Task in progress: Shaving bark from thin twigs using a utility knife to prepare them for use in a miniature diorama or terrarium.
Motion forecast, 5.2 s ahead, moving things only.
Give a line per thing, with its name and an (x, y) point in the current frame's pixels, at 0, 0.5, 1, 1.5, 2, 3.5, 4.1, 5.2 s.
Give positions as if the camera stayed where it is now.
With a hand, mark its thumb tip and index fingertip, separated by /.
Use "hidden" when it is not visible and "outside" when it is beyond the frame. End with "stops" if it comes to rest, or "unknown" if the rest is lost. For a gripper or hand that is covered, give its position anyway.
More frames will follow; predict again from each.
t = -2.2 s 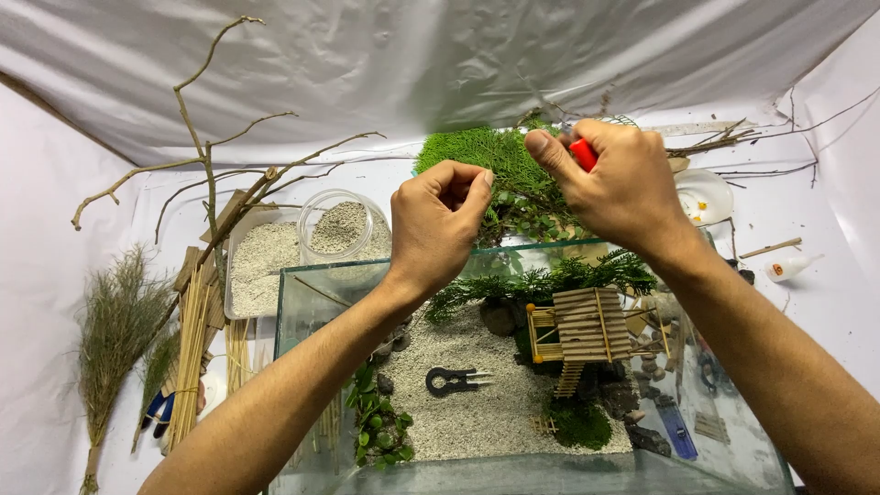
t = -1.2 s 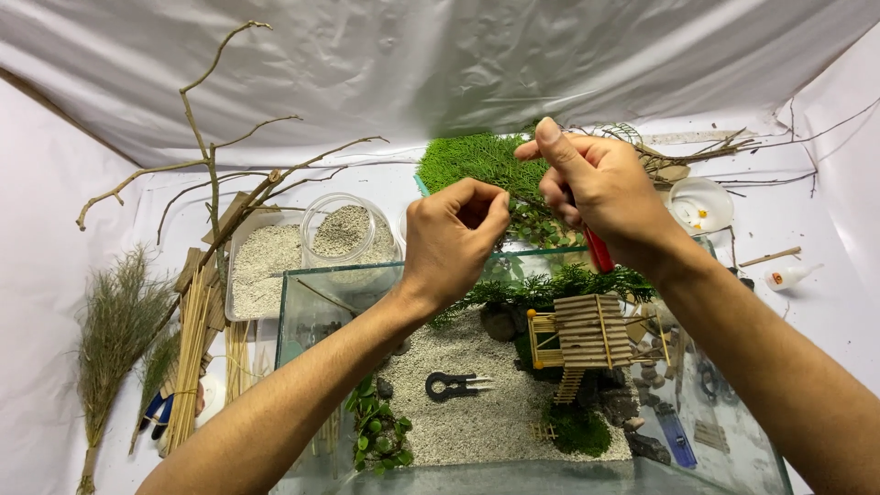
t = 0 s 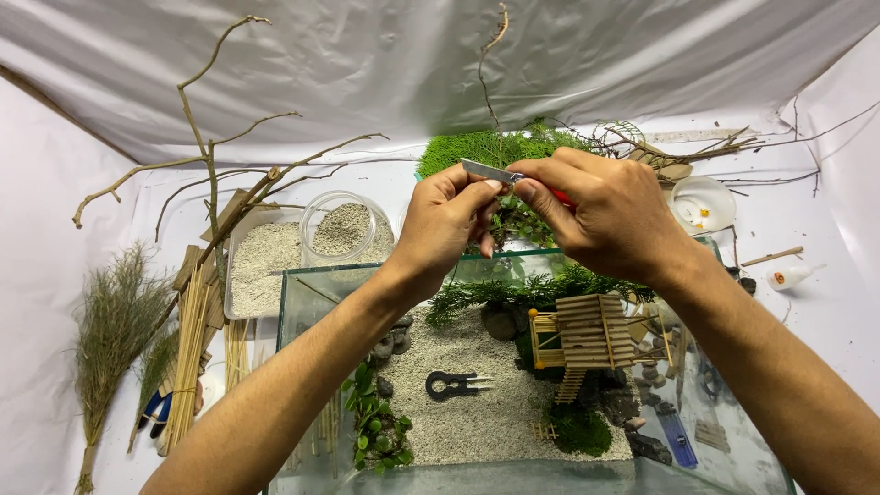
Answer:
red utility knife: (545, 188) (550, 190) (590, 159) (597, 152) (549, 184) (555, 178) (545, 188) (543, 192)
thin twig with peeling bark: (502, 188) (510, 190) (515, 195) (527, 190) (508, 184) (503, 175) (496, 182) (494, 185)
left hand: (495, 183)/(508, 188) (505, 184)/(517, 190) (506, 185)/(515, 196) (521, 193)/(530, 196) (502, 185)/(516, 190) (497, 178)/(512, 180) (492, 184)/(502, 187) (490, 189)/(494, 186)
right hand: (521, 176)/(509, 168) (523, 178)/(509, 173) (558, 132)/(551, 160) (543, 139)/(553, 179) (520, 169)/(517, 159) (527, 163)/(527, 170) (517, 175)/(520, 180) (515, 179)/(518, 185)

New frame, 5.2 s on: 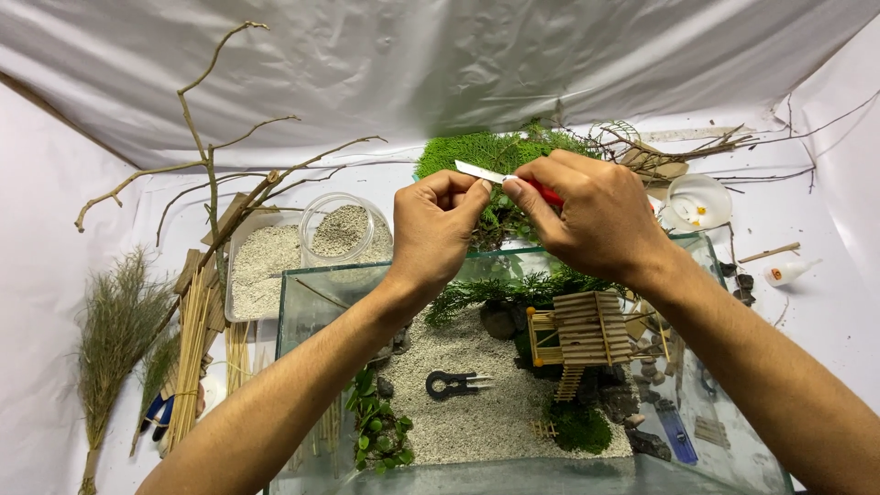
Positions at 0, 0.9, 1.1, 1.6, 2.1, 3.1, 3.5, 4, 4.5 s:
red utility knife: (539, 190) (547, 181) (548, 180) (538, 188) (537, 189) (584, 142) (580, 122) (577, 138) (537, 176)
thin twig with peeling bark: (491, 184) (495, 175) (496, 175) (489, 179) (488, 182) (519, 191) (525, 208) (501, 179) (496, 179)
left hand: (486, 188)/(491, 185) (489, 183)/(494, 175) (491, 184)/(496, 176) (485, 180)/(493, 178) (485, 182)/(493, 185) (514, 195)/(518, 188) (478, 155)/(520, 169) (503, 175)/(510, 173) (496, 176)/(506, 176)
right hand: (511, 177)/(514, 184) (516, 170)/(524, 184) (517, 168)/(530, 185) (514, 173)/(521, 187) (511, 179)/(521, 187) (536, 131)/(552, 174) (529, 116)/(527, 140) (522, 101)/(526, 162) (502, 162)/(506, 171)

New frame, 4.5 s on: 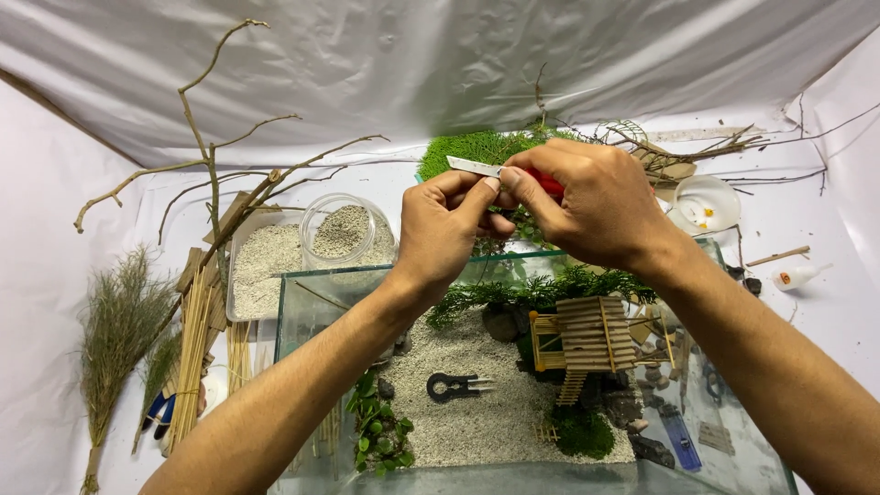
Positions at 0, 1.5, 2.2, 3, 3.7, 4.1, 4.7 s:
red utility knife: (539, 180) (569, 144) (541, 177) (561, 158) (555, 164) (536, 183) (567, 157)
left hand: (496, 180)/(507, 180) (507, 189)/(517, 171) (497, 177)/(499, 170) stops
right hand: (503, 166)/(507, 174) (524, 122)/(532, 167) (505, 162)/(512, 181) (530, 142)/(533, 152) (520, 147)/(531, 161) (505, 174)/(511, 172) (535, 138)/(537, 152)

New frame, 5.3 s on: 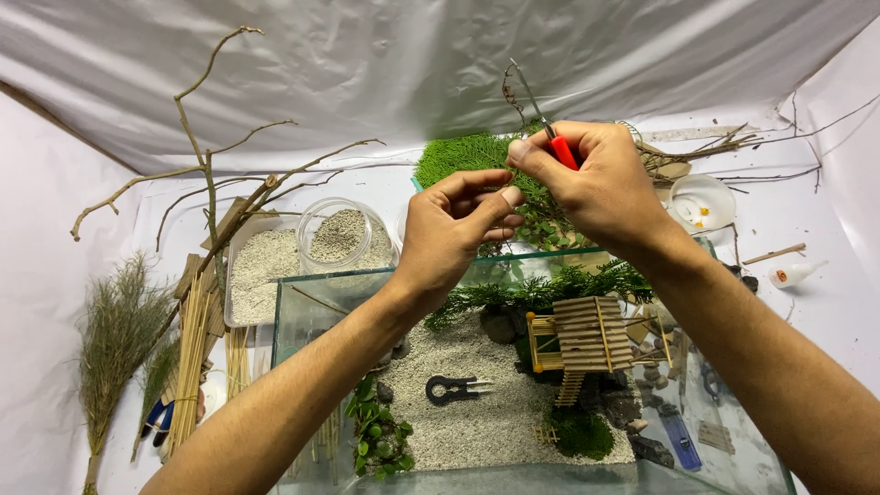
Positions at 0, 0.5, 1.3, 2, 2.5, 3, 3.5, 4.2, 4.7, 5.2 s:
red utility knife: (561, 150) (534, 177) (533, 180) (554, 164) (542, 160) (576, 149) (598, 135) (619, 122) (620, 123) (632, 114)
thin twig with peeling bark: (513, 187) (493, 180) (487, 181) (490, 171) (504, 185) (498, 178) (497, 177) (540, 141) (541, 141) (547, 128)
left hand: (518, 191)/(510, 172) (493, 177)/(496, 167) (488, 178)/(492, 168) (488, 175)/(489, 164) (504, 188)/(510, 177) (497, 180)/(503, 175) (494, 182)/(500, 178) (409, 168)/(434, 205) (414, 296)/(421, 321) (404, 300)/(408, 294)
right hand: (513, 150)/(517, 170) (499, 162)/(506, 168) (497, 169)/(508, 177) (509, 150)/(520, 173) (520, 157)/(516, 169) (517, 141)/(519, 164) (531, 123)/(526, 124) (543, 125)/(553, 125) (544, 121)/(552, 122) (557, 110)/(566, 111)

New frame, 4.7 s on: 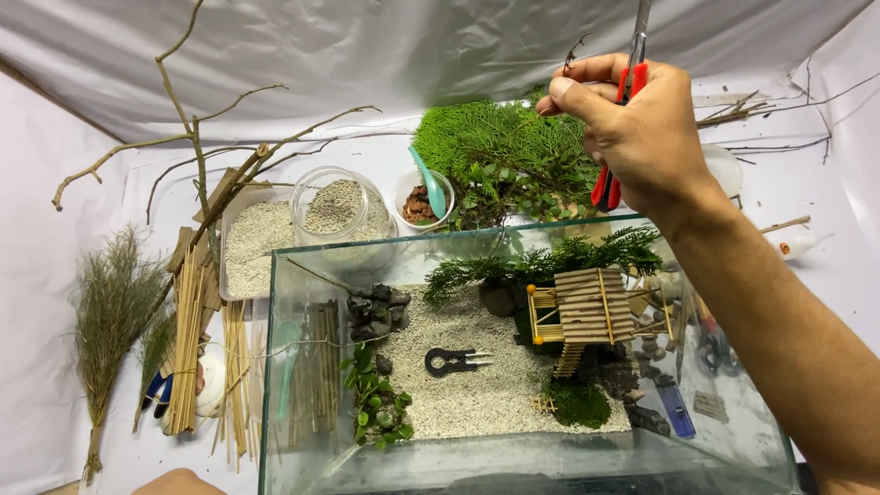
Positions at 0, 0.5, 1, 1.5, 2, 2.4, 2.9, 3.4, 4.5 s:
red utility knife: (631, 84) (644, 74) (658, 65) (634, 75) (540, 138) (545, 135) (577, 115) (556, 131) (594, 103)
thin twig with peeling bark: (546, 104) (553, 90) (539, 115) (515, 110) (491, 131) (493, 124) (499, 120) (509, 137) (507, 139)
left hand: (412, 265)/(419, 292) (402, 269)/(406, 262) (533, 136)/(537, 125) (509, 118)/(521, 114) (489, 130)/(503, 120) (491, 129)/(504, 124) (494, 127)/(504, 107) (505, 146)/(514, 130) (501, 144)/(515, 139)
right hand: (551, 83)/(558, 84) (564, 70)/(574, 72) (575, 58)/(582, 62) (567, 43)/(561, 59) (503, 135)/(520, 141) (509, 125)/(515, 141) (536, 85)/(538, 128) (521, 115)/(518, 132) (549, 73)/(537, 103)

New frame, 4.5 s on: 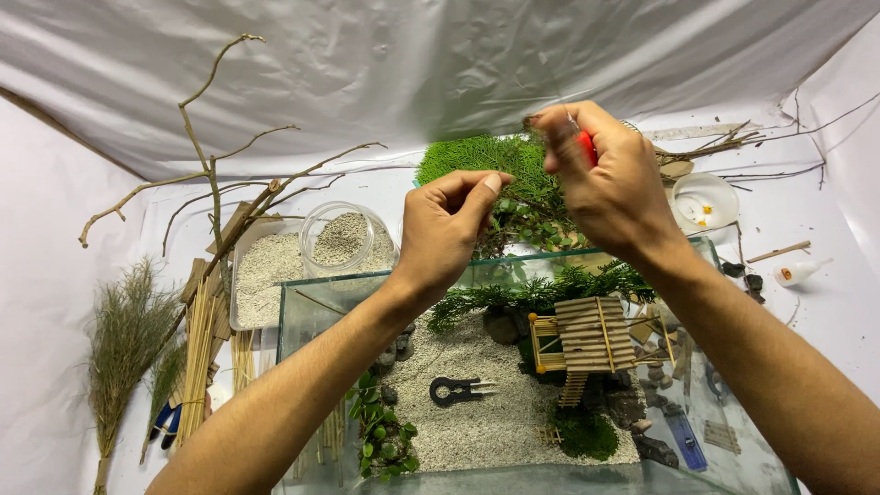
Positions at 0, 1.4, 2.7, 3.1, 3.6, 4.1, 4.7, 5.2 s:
red utility knife: (583, 144) (545, 168) (549, 161) (580, 147) (574, 149) (536, 179) stops
thin twig with peeling bark: (505, 176) (490, 172) (506, 187) (504, 187) (509, 175) (485, 170) stops
left hand: (499, 181)/(512, 176) (481, 178)/(497, 174) (498, 196)/(514, 189) (494, 192)/(510, 188) (505, 181)/(510, 187) (483, 171)/(491, 172) stops
right hand: (539, 119)/(532, 144) (518, 159)/(530, 182) (524, 155)/(527, 181) (539, 150)/(522, 138) (517, 145)/(517, 164) (507, 160)/(523, 204) (501, 163)/(509, 197) (499, 165)/(513, 194)

